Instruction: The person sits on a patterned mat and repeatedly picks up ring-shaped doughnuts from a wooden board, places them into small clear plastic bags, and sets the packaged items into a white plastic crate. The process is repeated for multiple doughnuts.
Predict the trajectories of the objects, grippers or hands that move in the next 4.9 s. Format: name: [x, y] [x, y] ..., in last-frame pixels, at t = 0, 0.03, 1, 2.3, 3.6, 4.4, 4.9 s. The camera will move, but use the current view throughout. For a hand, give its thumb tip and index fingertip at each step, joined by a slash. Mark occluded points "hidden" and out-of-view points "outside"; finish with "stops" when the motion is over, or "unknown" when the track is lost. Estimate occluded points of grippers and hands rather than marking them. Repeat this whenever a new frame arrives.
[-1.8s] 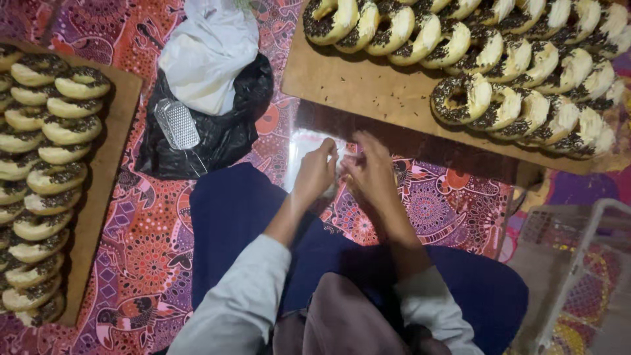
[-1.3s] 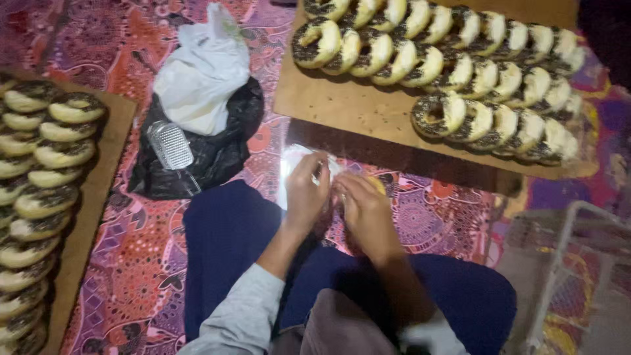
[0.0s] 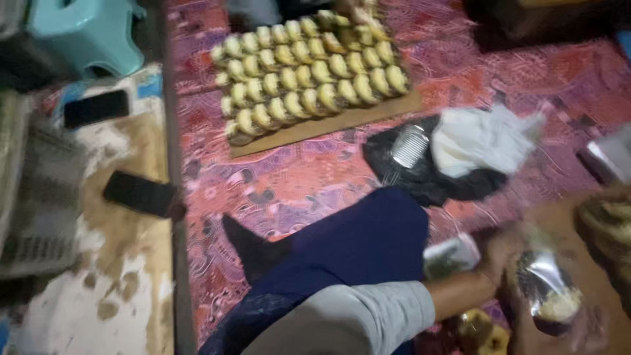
bagged ring doughnut: [483, 306] [483, 306] [483, 306] [483, 306] hidden outside outside
bagged ring doughnut: [487, 337] [487, 337] [487, 337] [487, 337] hidden outside outside
chocolate sprinkle doughnut: [548, 294] [544, 282] [431, 247] [396, 234] [519, 339] outside outside
small clear plastic bag: [545, 282] [538, 272] [437, 245] [406, 234] [534, 343] outside outside
small clear plastic bag: [451, 256] [451, 256] [451, 256] [451, 256] [451, 256] [451, 256] [439, 262]
left hand: [503, 227]/[521, 235] [506, 232]/[522, 238] [416, 252]/[425, 249] [373, 190]/[390, 203] [498, 315]/[498, 301] outside [463, 256]/[460, 249]
right hand: [517, 289]/[558, 286] [517, 290]/[554, 287] [429, 267]/[436, 254] [404, 249]/[398, 236] [510, 341]/[520, 344] outside outside

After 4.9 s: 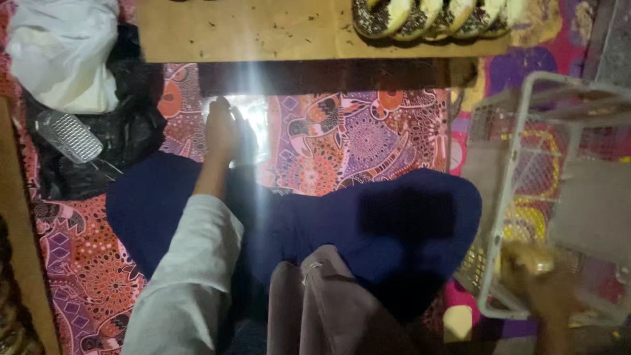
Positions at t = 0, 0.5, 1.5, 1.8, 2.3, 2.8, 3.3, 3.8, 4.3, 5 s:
bagged ring doughnut: [515, 260] [517, 240] [526, 266] [526, 266] [526, 266] hidden hidden hidden hidden hidden
bagged ring doughnut: [527, 260] [530, 243] [540, 266] [540, 266] [540, 266] hidden hidden hidden hidden hidden
chocolate sprinkle doughnut: [538, 260] [544, 246] [554, 265] [554, 265] [554, 265] hidden hidden hidden hidden hidden
chocolate sprinkle doughnut: [382, 14] [382, 14] [382, 14] [382, 14] [382, 14] [380, 7] [278, 40] [198, 161] [155, 215] [165, 206]
small clear plastic bag: [538, 260] [544, 246] [554, 265] [554, 265] [554, 265] hidden hidden hidden hidden hidden
small clear plastic bag: [242, 130] [250, 113] [300, 109] [320, 107] [311, 58] [277, 37] [268, 32] [189, 163] [142, 220] [151, 211]
left hand: [238, 105]/[232, 101] [240, 97]/[235, 102] [290, 92]/[277, 49] [309, 87]/[307, 71] [311, 49]/[308, 30] [235, 29]/[265, 18] [254, 43]/[276, 21] [175, 175]/[177, 159] [126, 196]/[131, 184] [138, 187]/[143, 176]
right hand: [542, 267]/[555, 258] [506, 260]/[511, 247] [317, 109]/[318, 98] [357, 114]/[364, 83] [321, 109]/[312, 85] [369, 48]/outside [268, 73]/[294, 16] [210, 164]/[201, 140] [124, 212]/[96, 204] [132, 198]/[93, 190]

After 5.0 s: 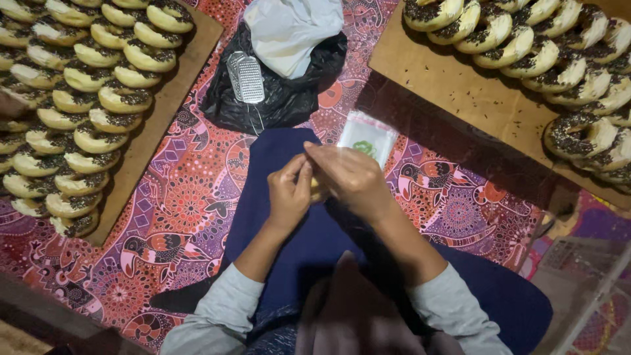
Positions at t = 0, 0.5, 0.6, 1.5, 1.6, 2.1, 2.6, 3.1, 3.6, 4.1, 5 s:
chocolate sprinkle doughnut: [315, 185] [330, 167] [326, 179] [312, 184] [317, 185] [311, 178] [415, 173] stops
chocolate sprinkle doughnut: [433, 8] [433, 8] [433, 8] [433, 8] [433, 8] [433, 8] [433, 8] [433, 8] [433, 8] [444, 1] [388, 66]
small clear plastic bag: [315, 185] [329, 166] [325, 180] [312, 187] [315, 188] [311, 176] [415, 173] stops
small clear plastic bag: [367, 141] [367, 141] [367, 141] [367, 141] [367, 141] [367, 141] [364, 149] [386, 133] [403, 84] [358, 21] [388, 72]
left hand: [309, 159]/[314, 153] [313, 163]/[319, 153] [314, 161]/[320, 152] [272, 143]/[299, 149] [291, 150]/[302, 153] [297, 186]/[288, 197] [359, 134]/[365, 126] [375, 117]/[371, 85] [395, 83]/[392, 57] [326, 6]/[351, 3] [392, 124]/[389, 117]
right hand: [318, 169]/[312, 148] [348, 158]/[350, 136] [329, 171]/[328, 150] [333, 164]/[317, 158] [334, 159]/[324, 155] [334, 189]/[335, 187] [416, 166]/[429, 158] [401, 131]/[406, 120] [394, 117]/[401, 83] [426, 33]/outside [380, 92]/[417, 51]

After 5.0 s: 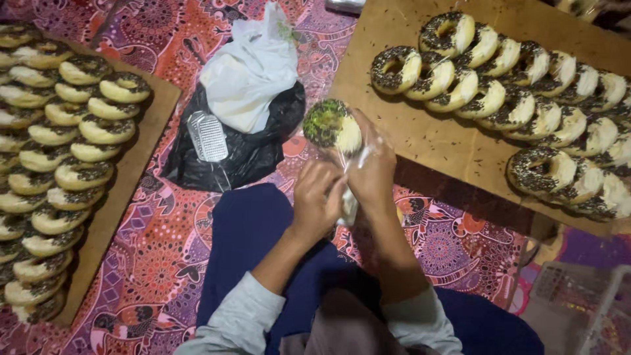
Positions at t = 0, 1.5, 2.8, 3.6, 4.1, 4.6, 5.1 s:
chocolate sprinkle doughnut: [332, 127] [256, 227] [391, 211] [391, 207] stops
chocolate sprinkle doughnut: [396, 70] [396, 70] [396, 70] [396, 70] [390, 70] [344, 88] [335, 106]
small clear plastic bag: [333, 132] [257, 228] [390, 211] [391, 207] stops
small clear plastic bag: [335, 188] [335, 188] [338, 188] [380, 132] [321, 87] [338, 81] [330, 110]
left hand: [345, 179]/[341, 172] [214, 207]/[227, 189] [330, 175]/[334, 167] [373, 170]/[368, 143] [297, 76]/[311, 74] [320, 82]/[345, 67] [352, 168]/[351, 149]
right hand: [328, 152]/[355, 113] [285, 233]/[279, 212] [397, 196]/[413, 189] [368, 158]/[380, 126] [385, 104]/[413, 50] [336, 117]/[371, 79] [337, 131]/[358, 94]

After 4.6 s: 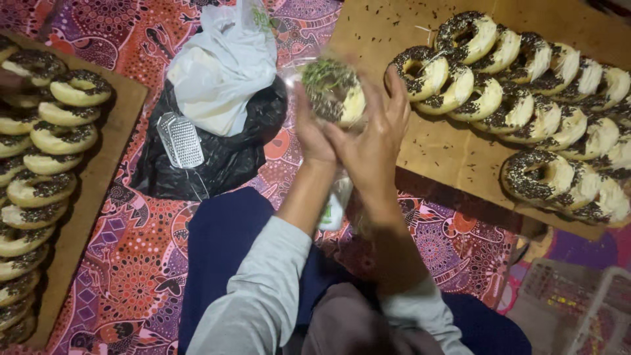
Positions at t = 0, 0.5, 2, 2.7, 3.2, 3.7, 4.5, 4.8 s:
chocolate sprinkle doughnut: [374, 223] [374, 223] [374, 223] [384, 234] [450, 275] hidden hidden hidden
chocolate sprinkle doughnut: [388, 223] [388, 223] [388, 223] [391, 239] [476, 291] hidden hidden hidden
chocolate sprinkle doughnut: [333, 93] [323, 117] [276, 231] [387, 223] [457, 274] hidden hidden hidden
small clear plastic bag: [374, 223] [374, 223] [374, 223] [384, 235] [451, 276] hidden hidden hidden
small clear plastic bag: [388, 223] [388, 223] [388, 223] [391, 239] [476, 291] hidden hidden hidden
small clear plastic bag: [325, 85] [315, 128] [272, 242] [391, 231] [473, 285] hidden hidden hidden
small clear plastic bag: [334, 205] [334, 205] [334, 205] [334, 205] [334, 205] [325, 196] [399, 244] [415, 229]
left hand: [304, 84]/[333, 64] [344, 188]/[342, 167] [250, 222]/[251, 225] [366, 220]/[359, 205] [436, 266]/[443, 257] [319, 176]/[317, 173] [374, 184]/[381, 163] [393, 195]/[396, 188]
right hand: [325, 124]/[365, 82] [325, 143]/[349, 100] [299, 209]/[281, 207] [389, 231]/[399, 221] [440, 280]/[451, 259] outside [413, 212]/[409, 195] [403, 225]/[403, 207]

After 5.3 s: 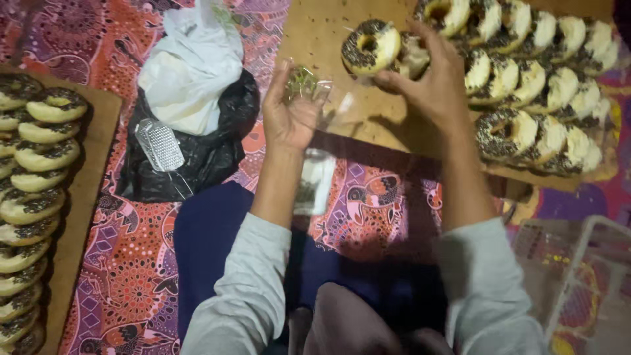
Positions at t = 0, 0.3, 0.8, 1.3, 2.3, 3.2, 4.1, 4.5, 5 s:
chocolate sprinkle doughnut: [371, 47] [384, 62] [329, 85] [296, 138] [262, 213] [307, 203] [358, 200] [358, 200] hidden
small clear plastic bag: [310, 91] [292, 84] [319, 78] [286, 142] [256, 220] [306, 205] [358, 200] [358, 200] hidden
small clear plastic bag: [313, 182] [313, 182] [313, 182] [313, 182] [313, 182] [313, 182] [333, 162] [359, 142] [401, 134]
left hand: [286, 72]/[287, 69] [251, 75]/[281, 68] [321, 91]/[338, 74] [307, 199]/[303, 175] [232, 227]/[235, 218] [293, 213]/[282, 220] [322, 144]/[323, 135] [350, 158]/[346, 151] [382, 168]/[387, 152]
right hand: [372, 84]/[411, 25] [372, 92]/[410, 39] [316, 117]/[354, 70] [300, 165]/[311, 119] [281, 225]/[279, 193] [327, 195]/[325, 186] [360, 168]/[374, 148] [371, 166]/[370, 160] [388, 157]/[393, 112]

